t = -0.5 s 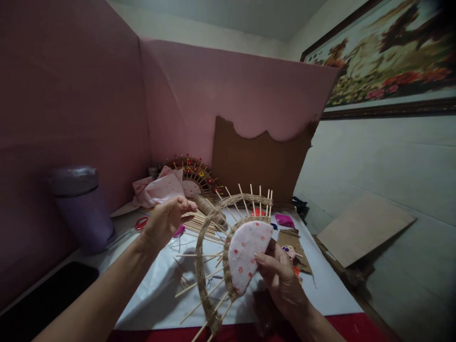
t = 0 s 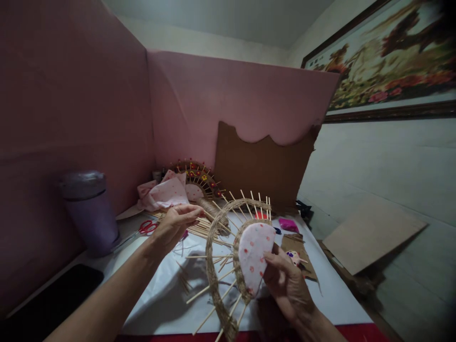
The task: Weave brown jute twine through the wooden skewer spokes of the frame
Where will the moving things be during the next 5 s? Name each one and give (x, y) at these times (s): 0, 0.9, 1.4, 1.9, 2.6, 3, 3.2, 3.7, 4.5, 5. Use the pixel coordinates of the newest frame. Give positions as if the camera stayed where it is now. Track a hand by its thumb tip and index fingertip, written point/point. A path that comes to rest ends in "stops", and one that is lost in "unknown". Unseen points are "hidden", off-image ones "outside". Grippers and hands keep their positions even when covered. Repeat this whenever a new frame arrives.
semicircular skewer and jute frame with pink fabric center: (242, 256) (229, 253) (234, 246) stops
left hand: (202, 212)/(204, 213) (199, 206)/(197, 211) (252, 257)/(242, 272) (256, 273)/(243, 285) (251, 273)/(239, 288) (250, 278)/(241, 291) (253, 275)/(244, 291) (249, 275)/(242, 288) (247, 272)/(242, 285) (244, 271)/(239, 284)
right hand: (266, 253)/(263, 233) (246, 256)/(245, 250) (257, 278)/(251, 264) (255, 274)/(254, 274) (255, 276)/(250, 281) (252, 279)/(249, 284) (255, 276)/(252, 284) (254, 277)/(252, 283) (255, 275)/(252, 281) (255, 278)/(251, 279)

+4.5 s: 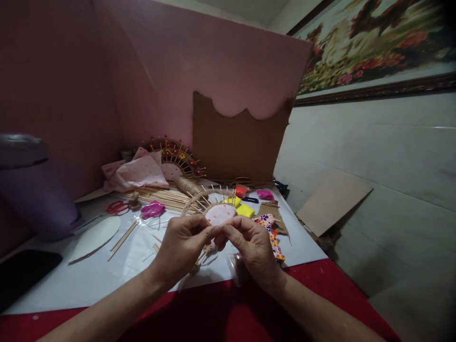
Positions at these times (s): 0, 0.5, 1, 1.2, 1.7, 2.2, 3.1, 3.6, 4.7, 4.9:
left hand: (219, 228)/(215, 242) (216, 228)/(211, 241) (220, 228)/(215, 244) (221, 228)/(216, 243) (223, 225)/(216, 243) (222, 225)/(214, 244) (222, 224)/(215, 240) (236, 263)/(224, 282) (218, 234)/(218, 247) (220, 236)/(220, 247)
right hand: (225, 227)/(222, 234) (224, 230)/(221, 232) (224, 230)/(221, 234) (226, 229)/(223, 234) (226, 229)/(223, 233) (225, 229)/(223, 234) (220, 235)/(218, 236) (229, 221)/(226, 223) (223, 231)/(227, 240) (223, 234)/(228, 242)

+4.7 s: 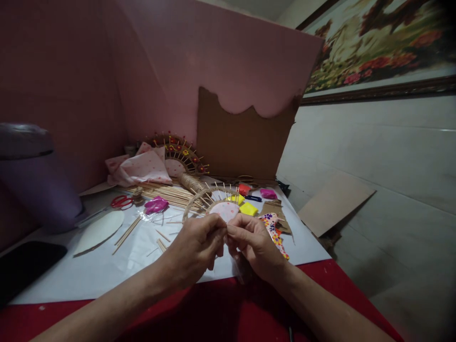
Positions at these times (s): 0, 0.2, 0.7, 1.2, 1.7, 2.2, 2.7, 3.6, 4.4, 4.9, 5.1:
left hand: (225, 231)/(224, 244) (226, 233)/(226, 244) (232, 227)/(227, 235) (231, 226)/(227, 234) (232, 227)/(226, 232) (232, 228)/(226, 234) (233, 229)/(229, 232) (260, 279)/(259, 293) outside unknown
right hand: (230, 228)/(234, 237) (231, 230)/(235, 239) (230, 230)/(235, 237) (229, 229)/(233, 235) (229, 229)/(233, 238) (228, 231)/(232, 239) (230, 227)/(233, 239) (243, 210)/(229, 224) (245, 207)/(225, 224) (231, 221)/(227, 232) (231, 228)/(228, 235)

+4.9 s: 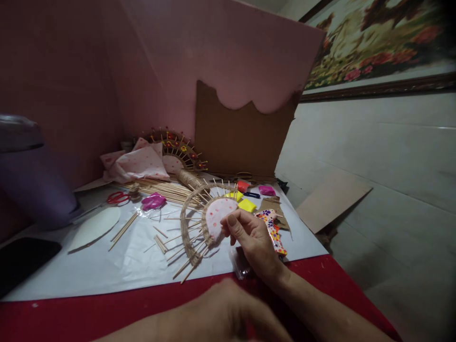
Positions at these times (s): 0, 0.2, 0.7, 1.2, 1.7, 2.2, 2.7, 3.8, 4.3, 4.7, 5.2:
semicircular skewer and jute frame with pink fabric center: (210, 221) (210, 221) (210, 221) (210, 221) (210, 221) (210, 221) (210, 221) (209, 215) (233, 221) (227, 225) (229, 225)
right hand: (229, 217)/(224, 228) (229, 224)/(226, 230) (229, 226)/(229, 221) (233, 235)/(231, 208) (236, 218)/(232, 216) (239, 216)/(236, 217) (246, 210)/(238, 213) (234, 203)/(229, 208) (249, 194)/(247, 199) (243, 201)/(238, 208) (245, 200)/(240, 207)

